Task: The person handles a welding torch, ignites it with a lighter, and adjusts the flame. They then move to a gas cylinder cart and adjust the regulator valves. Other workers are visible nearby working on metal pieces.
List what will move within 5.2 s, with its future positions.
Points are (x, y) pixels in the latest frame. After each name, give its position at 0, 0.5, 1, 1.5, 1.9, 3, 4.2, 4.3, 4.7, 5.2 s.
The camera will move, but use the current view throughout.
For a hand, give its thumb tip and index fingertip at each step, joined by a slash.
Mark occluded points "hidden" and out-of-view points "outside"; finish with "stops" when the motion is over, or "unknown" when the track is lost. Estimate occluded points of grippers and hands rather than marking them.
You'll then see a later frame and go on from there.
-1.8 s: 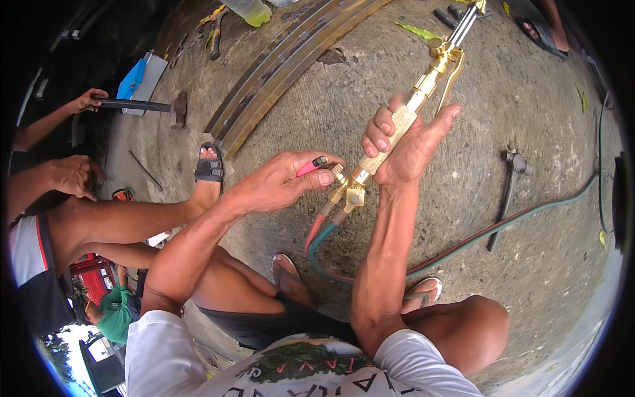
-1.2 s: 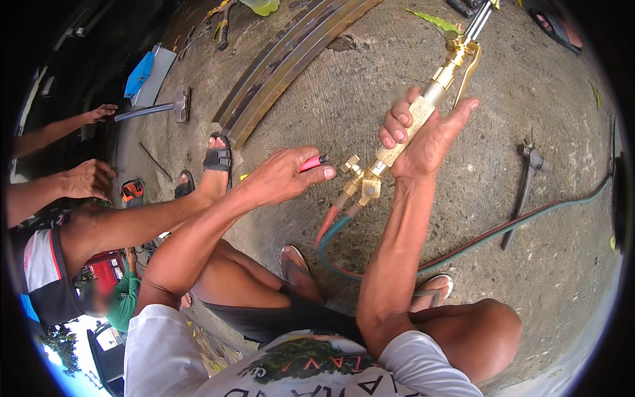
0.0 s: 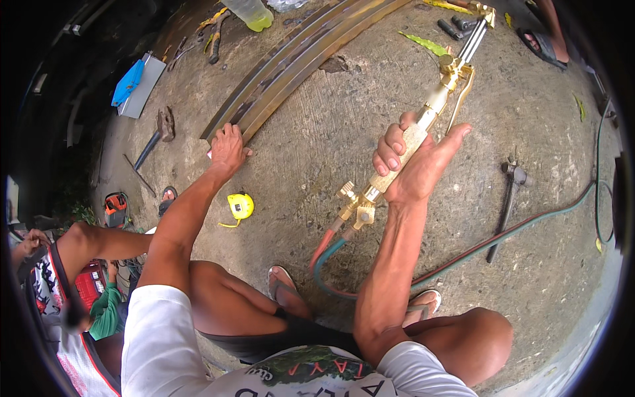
brass cutting torch: (427, 119) (418, 121) (409, 119) (403, 117) (397, 123) (382, 124) (380, 122) (378, 123) (378, 127) (376, 129)
pink lighter: (209, 155) (212, 155) (213, 148) (203, 147) hidden hidden (192, 132) (194, 133) (206, 136) (205, 142)
bundle of steel angle bars: (293, 52) (299, 52) (301, 49) (298, 43) (288, 34) (281, 41) (294, 41) (293, 43) (298, 48) (289, 56)
left hand: (248, 153)/(234, 131) (242, 148)/(222, 121) (240, 147)/(224, 120) (232, 139)/(217, 118) (212, 129)/(209, 124) (209, 127)/(204, 122) (220, 128)/(216, 123) (222, 130)/(218, 124) (237, 138)/(227, 126) (254, 146)/(235, 136)
right hand: (473, 135)/(407, 123) (468, 135)/(398, 125) (460, 133)/(388, 128) (456, 130)/(385, 126) (451, 131)/(378, 131) (434, 127)/(364, 133) (433, 126)/(361, 135) (432, 126)/(360, 136) stops

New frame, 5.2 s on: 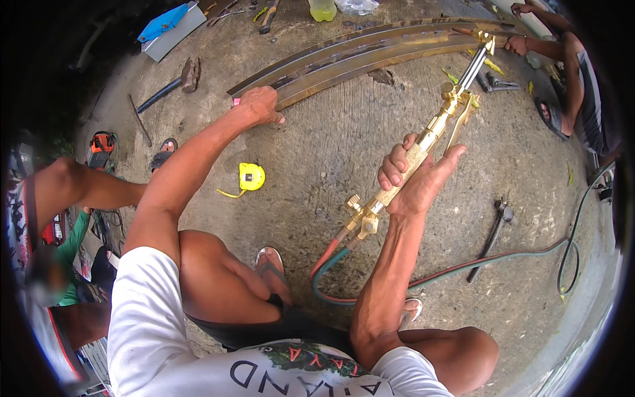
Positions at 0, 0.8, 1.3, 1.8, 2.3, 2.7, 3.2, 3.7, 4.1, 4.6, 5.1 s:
brass cutting torch: (428, 140) (448, 138) (435, 131) (430, 131) (403, 125) (415, 123) (418, 127) (422, 129) (435, 122) (432, 129) (396, 126)
pink lighter: (236, 101) hidden hidden (259, 153) outside outside outside outside (364, 86) (347, 189) (321, 170)
bundle of steel angle bars: (362, 54) (377, 49) stops
left hand: (285, 122)/(268, 106) (381, 199)/(370, 189) (347, 187)/(332, 175) (269, 162)/(255, 163) outside outside outside outside (382, 103)/(355, 107) (363, 198)/(353, 187) (342, 180)/(310, 196)
right hand: (470, 155)/(412, 145) (478, 158)/(436, 142) (471, 148)/(421, 138) (463, 148)/(414, 141) (451, 144)/(384, 146) (455, 145)/(389, 148) (461, 145)/(397, 149) (460, 145)/(400, 149) (472, 144)/(413, 140) (467, 145)/(417, 136) (437, 136)/(383, 133)

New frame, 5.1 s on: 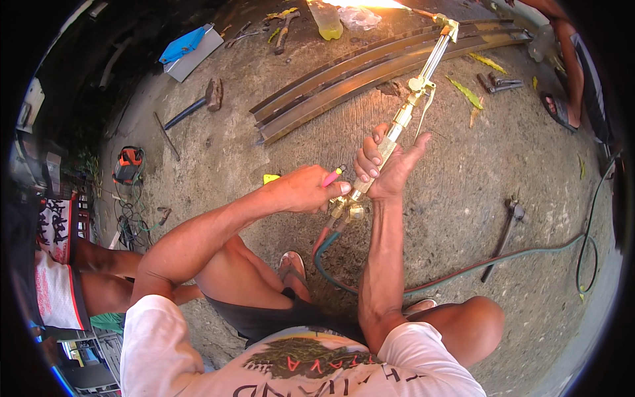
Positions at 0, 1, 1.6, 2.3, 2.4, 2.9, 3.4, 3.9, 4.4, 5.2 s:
brass cutting torch: (394, 133) (374, 154) (358, 146) (350, 145) (351, 145) (353, 136) (355, 137) (356, 137) (347, 143) (346, 152)
pink lighter: (332, 177) (406, 113) (375, 110) (364, 119) (366, 119) (358, 157) (316, 232) (339, 208) (363, 114) (359, 125)
left hand: (350, 184)/(323, 201) (397, 109)/(383, 115) (378, 113)/(356, 116) (352, 122)/(346, 114) (353, 120)/(347, 112) (341, 153)/(353, 134) (315, 213)/(315, 206) (335, 197)/(320, 181) (368, 104)/(346, 103) (366, 116)/(347, 112)
right hand: (434, 139)/(383, 140) (407, 156)/(359, 162) (381, 151)/(341, 161) (375, 149)/(336, 161) (377, 149)/(336, 161) (380, 141)/(336, 151) (386, 137)/(342, 147) (385, 138)/(343, 147) (376, 144)/(335, 157) (373, 150)/(336, 162)

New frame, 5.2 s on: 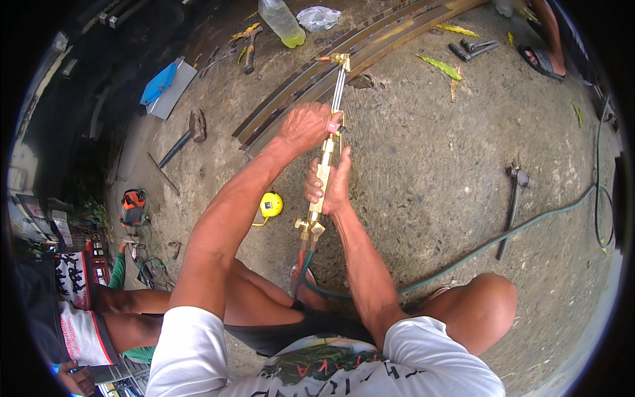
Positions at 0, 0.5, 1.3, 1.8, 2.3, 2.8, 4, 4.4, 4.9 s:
brass cutting torch: (326, 157) (333, 142) (326, 131) (333, 130) (316, 137) (312, 140) (313, 141) (316, 134) (310, 133)
pink lighter: (334, 127) (328, 104) (265, 39) (263, 25) (261, 12) (254, 19) (281, 58) (276, 37) (253, 7)
left hand: (338, 117)/(320, 117) (340, 99)/(313, 103) (270, 49)/(265, 48) (278, 27)/(267, 36) (278, 8)/(269, 27) (280, 9)/(262, 40) (297, 67)/(289, 76) (286, 43)/(274, 46) outside/(263, 23)
right hand: (353, 149)/(318, 169) (363, 139)/(323, 160) (360, 130)/(317, 158) (380, 132)/(321, 157) (365, 134)/(305, 166) (361, 135)/(303, 167) (364, 136)/(305, 167) (365, 130)/(306, 160) (361, 127)/(300, 159)

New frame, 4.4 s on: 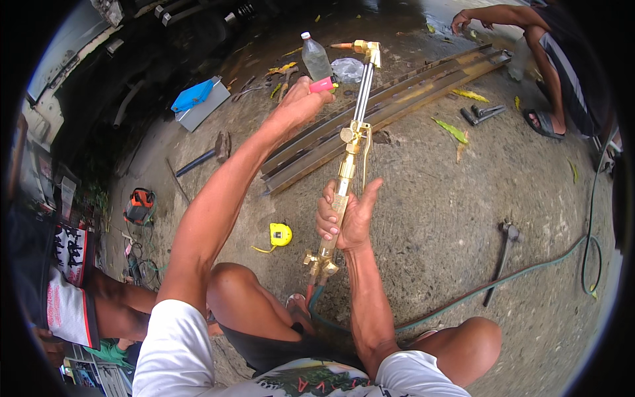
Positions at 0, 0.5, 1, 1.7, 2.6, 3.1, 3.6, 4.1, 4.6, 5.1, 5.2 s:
brass cutting torch: (344, 179) (340, 176) (342, 177) (364, 187) (368, 182) (367, 182) (366, 183) (381, 184) (358, 190) (352, 192) (352, 192)
pink lighter: (322, 85) (308, 52) (320, 85) (367, 172) (392, 142) (390, 142) (384, 139) (330, 224) (313, 228) stops
left hand: (331, 93)/(318, 92) (336, 52)/(312, 69) (335, 101)/(325, 104) (373, 156)/(350, 148) (382, 137)/(369, 142) (383, 135)/(366, 144) (386, 140)/(360, 147) (338, 235)/(328, 241) (321, 238)/(311, 250) stops
right hand: (385, 181)/(332, 198) (382, 179)/(328, 197) (384, 181)/(330, 199) (403, 183)/(349, 193) (401, 185)/(356, 194) (399, 185)/(353, 194) (398, 185)/(353, 194) (412, 190)/(370, 194) (387, 194)/(347, 200) (381, 195)/(342, 203) (381, 195)/(342, 203)

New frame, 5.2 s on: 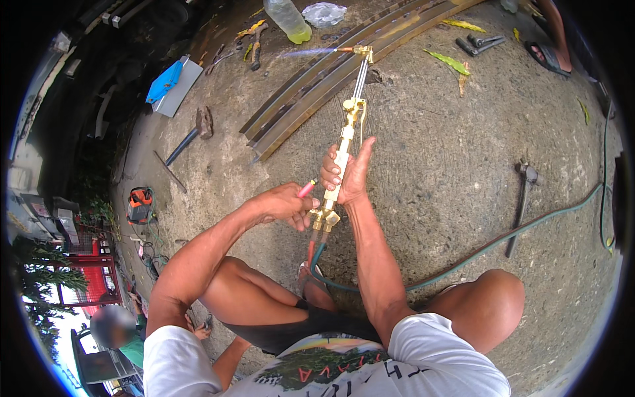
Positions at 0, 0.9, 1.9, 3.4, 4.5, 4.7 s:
brass cutting torch: (345, 142) (351, 140) (373, 145) (358, 143) (361, 135) (365, 133)
pink lighter: (307, 189) (313, 192) (342, 220) (349, 195) hidden hidden
left hand: (319, 201)/(311, 215) (324, 209)/(309, 222) (338, 237)/(332, 219) (350, 217)/(331, 223) (334, 182)/(313, 192) (344, 209)/(320, 229)
right hand: (379, 141)/(336, 156) (382, 138)/(339, 154) (406, 137)/(362, 161) (394, 123)/(354, 146) (400, 128)/(353, 151) (405, 129)/(357, 150)

